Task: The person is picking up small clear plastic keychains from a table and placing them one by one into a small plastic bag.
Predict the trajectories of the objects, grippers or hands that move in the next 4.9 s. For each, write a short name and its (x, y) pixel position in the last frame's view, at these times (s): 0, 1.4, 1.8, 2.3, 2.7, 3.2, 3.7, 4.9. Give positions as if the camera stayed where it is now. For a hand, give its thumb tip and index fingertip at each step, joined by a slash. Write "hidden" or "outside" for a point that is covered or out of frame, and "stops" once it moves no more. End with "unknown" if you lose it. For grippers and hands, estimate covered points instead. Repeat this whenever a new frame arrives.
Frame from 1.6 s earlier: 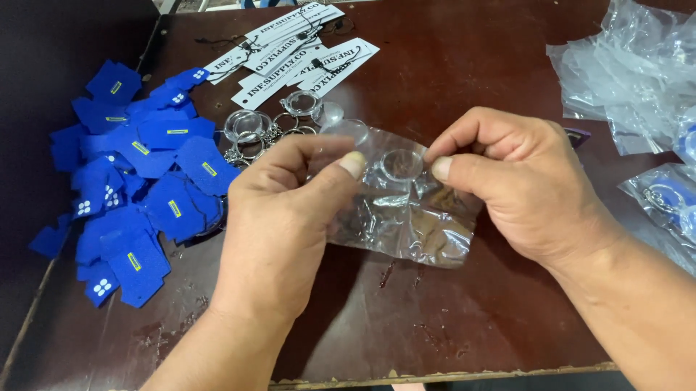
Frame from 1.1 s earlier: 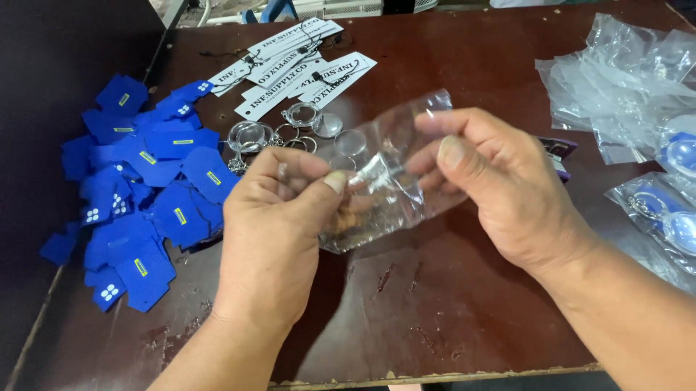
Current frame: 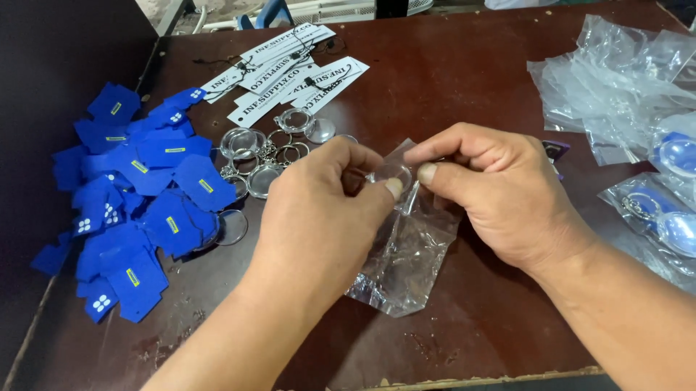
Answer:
small clear plastic bag: (405, 234) (420, 209) (418, 230) (408, 242) (409, 255) (398, 243) stops
clear round keychain with metal ring: (414, 183) (414, 183) (414, 183) (414, 183) (414, 183) (414, 183) (414, 183) (420, 203)
left hand: (390, 186)/(386, 188) (373, 175)/(375, 187) (380, 177)/(377, 204) (371, 172)/(375, 199) (374, 182)/(373, 208) (359, 172)/(366, 191) (362, 174)/(369, 196) (367, 176)/(374, 200)
right hand: (417, 172)/(405, 158) (439, 148)/(418, 159) (426, 158)/(419, 168) (465, 131)/(436, 129) (441, 160)/(421, 149) (397, 248)/(393, 170) (401, 242)/(400, 167) (424, 218)/(426, 187)

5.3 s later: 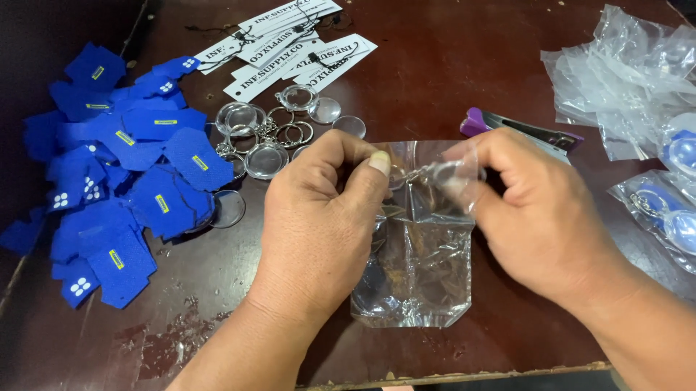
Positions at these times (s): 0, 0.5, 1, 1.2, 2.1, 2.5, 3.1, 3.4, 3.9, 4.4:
small clear plastic bag: (414, 232) (416, 241) (414, 245) (413, 245) (402, 240) (412, 245) (399, 237) (398, 234) (398, 229) (404, 237)
clear round keychain with metal ring: (444, 174) (478, 150) (470, 118) (441, 132) (420, 149) (417, 157) (413, 167) (409, 178) stops
left hand: (378, 162)/(384, 185) (391, 180)/(396, 187) (392, 183)/(394, 191) (392, 178)/(398, 185) (387, 164)/(394, 182) (391, 167)/(392, 189) (377, 158)/(376, 180) (375, 160)/(382, 177) (376, 151)/(380, 165) (380, 160)/(381, 178)
right hand: (450, 181)/(454, 183) (489, 154)/(480, 142) (485, 112)/(503, 75) (458, 130)/(455, 96) (439, 139)/(446, 132) (431, 145)/(436, 135) (425, 156)/(410, 142) (425, 167)/(411, 154) (428, 166)/(420, 173) (416, 179)/(421, 197)

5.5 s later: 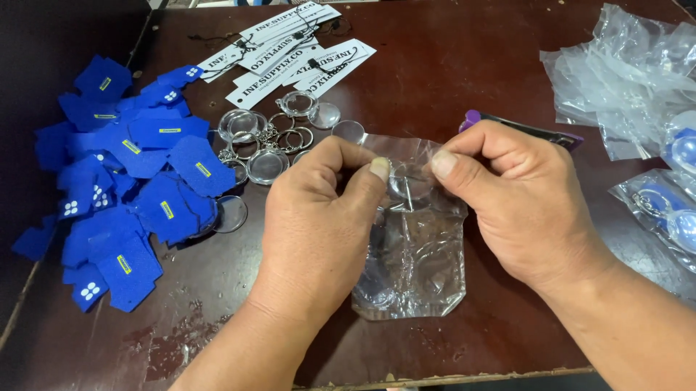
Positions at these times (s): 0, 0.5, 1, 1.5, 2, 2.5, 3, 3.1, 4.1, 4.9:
small clear plastic bag: (411, 227) (413, 226) (403, 228) (415, 247) (418, 233) (417, 246) (416, 241) (410, 245) stops
clear round keychain with metal ring: (406, 182) (407, 181) (410, 181) (404, 179) (408, 179) (403, 176) (408, 180) (404, 178) (445, 151) (447, 101)
right hand: (433, 158)/(435, 176) (442, 151)/(433, 167) (433, 164)/(425, 177) (410, 185)/(413, 198) (447, 154)/(454, 171) (430, 165)/(440, 185) (445, 153)/(452, 168) (421, 177)/(428, 198) (429, 157)/(438, 140) (469, 82)/(470, 77)

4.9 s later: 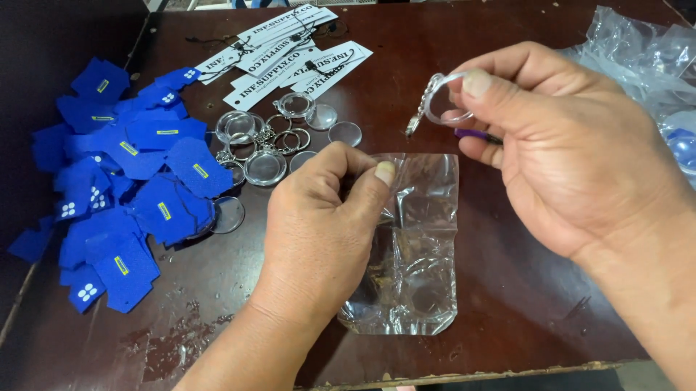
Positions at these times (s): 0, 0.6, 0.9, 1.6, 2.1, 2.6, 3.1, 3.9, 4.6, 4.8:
small clear plastic bag: (402, 243) (402, 241) (397, 242) (396, 241) (391, 234) (392, 231) (392, 234) (395, 237) (392, 242) (392, 243)
clear round keychain with metal ring: (442, 102) (416, 135) (409, 172) (403, 175) (406, 176) (406, 163) (415, 172) (420, 175) (414, 179) (411, 181)
left hand: (385, 171)/(381, 195) (385, 169)/(383, 191) (378, 165)/(379, 193) (374, 163)/(377, 190) (367, 157)/(378, 177) (362, 153)/(371, 177) (369, 154)/(375, 187) (387, 158)/(387, 183) (399, 186)/(385, 177) (398, 187)/(379, 183)
right hand: (462, 83)/(463, 78) (436, 113)/(425, 107) (417, 158)/(404, 162) (422, 164)/(400, 164) (427, 169)/(405, 156) (461, 123)/(406, 144) (444, 130)/(406, 143) (456, 176)/(396, 155) (465, 196)/(394, 163) (476, 189)/(395, 146)

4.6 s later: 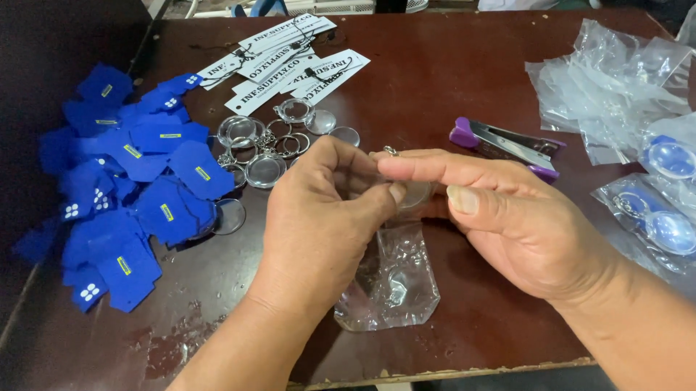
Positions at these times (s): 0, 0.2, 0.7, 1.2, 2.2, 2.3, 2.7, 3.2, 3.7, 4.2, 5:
small clear plastic bag: (388, 243) (389, 244) (386, 248) (387, 243) (390, 250) (391, 248) (398, 251) (406, 259) (399, 262) stops
clear round keychain with metal ring: (409, 182) (406, 184) (405, 195) (405, 183) (413, 198) (413, 195) (426, 200) (433, 209) (427, 211) stops
left hand: (395, 189)/(382, 181) (394, 191)/(376, 187) (395, 191)/(382, 182) (394, 188)/(379, 171) (396, 202)/(396, 185) (394, 199)/(396, 184) (390, 193)/(387, 197) (397, 196)/(395, 204) stops
right hand: (457, 197)/(390, 167) (467, 191)/(391, 151) (450, 187)/(403, 140) (440, 200)/(404, 155) (441, 189)/(404, 154) (433, 202)/(406, 155) (438, 195)/(434, 176) (433, 191)/(422, 171) (427, 194)/(437, 185) (427, 194)/(443, 198) (425, 192)/(432, 180)

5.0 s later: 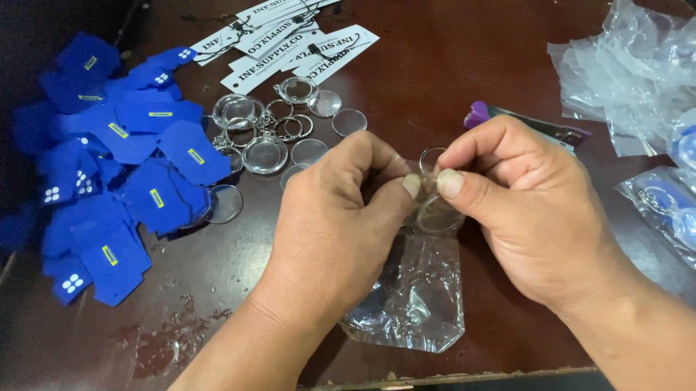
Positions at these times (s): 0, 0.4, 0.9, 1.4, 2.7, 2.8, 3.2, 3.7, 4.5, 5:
small clear plastic bag: (408, 255) (408, 254) (401, 243) (399, 239) (397, 228) (397, 227) (411, 232) (398, 203) (419, 157) (383, 153)
clear round keychain with metal ring: (438, 199) (443, 201) (433, 196) (426, 199) (418, 207) (418, 207) (425, 218) (409, 253) (431, 215) (398, 213)
left hand: (405, 186)/(402, 194) (404, 183)/(398, 191) (398, 171)/(392, 181) (389, 160)/(388, 179) (386, 173)/(380, 170) (382, 173)/(379, 169) (383, 154)/(388, 170) (413, 162)/(389, 147) (422, 175)/(394, 146) (404, 167)/(372, 169)
right hand: (438, 181)/(446, 168) (443, 175)/(442, 157) (451, 159)/(422, 156) (444, 173)/(447, 164) (441, 166)/(438, 153) (437, 169)/(432, 153) (448, 153)/(446, 149) (443, 117)/(442, 89) (472, 125)/(464, 152) (408, 187)/(410, 193)

